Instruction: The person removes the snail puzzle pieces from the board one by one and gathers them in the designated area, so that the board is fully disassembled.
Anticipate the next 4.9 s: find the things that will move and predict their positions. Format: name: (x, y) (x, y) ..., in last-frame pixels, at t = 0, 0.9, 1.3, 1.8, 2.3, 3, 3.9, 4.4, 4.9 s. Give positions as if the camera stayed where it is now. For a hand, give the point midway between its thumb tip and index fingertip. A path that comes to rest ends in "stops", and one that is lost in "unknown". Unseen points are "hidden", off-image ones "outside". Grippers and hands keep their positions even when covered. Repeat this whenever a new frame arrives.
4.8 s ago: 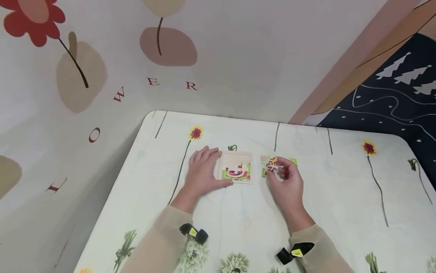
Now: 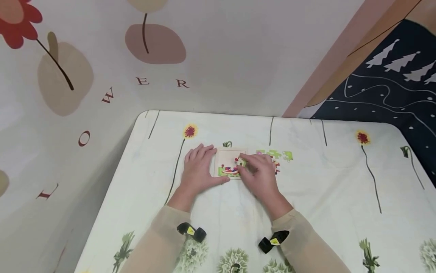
green and cream edge puzzle piece: (240, 162) (279, 160) (289, 167) stops
right hand: (233, 162) (273, 159) (282, 169) (284, 167) (285, 167) (284, 162) (231, 165) (217, 171) (218, 172)

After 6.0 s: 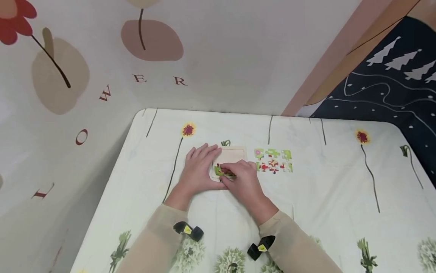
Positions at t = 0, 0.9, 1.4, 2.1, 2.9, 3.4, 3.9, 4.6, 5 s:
green corner puzzle piece: (219, 170) (237, 174) (256, 177) stops
right hand: (213, 172) (232, 176) (253, 181) (259, 184) (256, 179) (239, 175) (224, 170) stops

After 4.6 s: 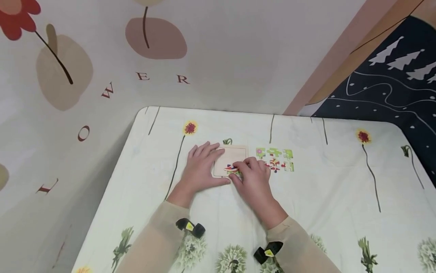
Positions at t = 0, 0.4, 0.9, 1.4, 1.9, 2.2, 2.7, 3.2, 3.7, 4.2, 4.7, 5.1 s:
red and purple striped puzzle piece: (231, 169) (231, 169) (231, 169) (230, 170) (230, 169) (231, 169) (238, 168) (243, 168) (259, 172) (271, 173) (277, 176) (277, 176)
right hand: (226, 170) (225, 171) (226, 171) (225, 171) (226, 170) (227, 170) (235, 169) (241, 170) (256, 174) (268, 176) (274, 179) (274, 179)

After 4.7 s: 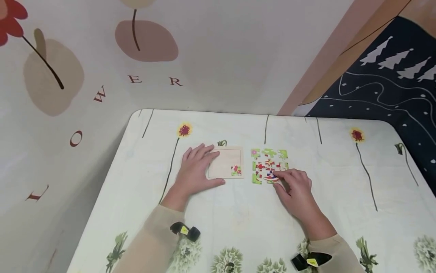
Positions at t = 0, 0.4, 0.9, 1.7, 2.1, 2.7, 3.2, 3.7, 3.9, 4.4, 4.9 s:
green corner puzzle piece with red spots: (236, 171) (236, 171) (236, 171) (236, 171) (236, 172) (235, 171) (235, 171) (237, 173) (238, 172) (245, 171) (259, 172)
right hand: (269, 180) (269, 179) (268, 178) (244, 176) (228, 173) (224, 171) (225, 172) (226, 173) (228, 172) (233, 172) (247, 173)

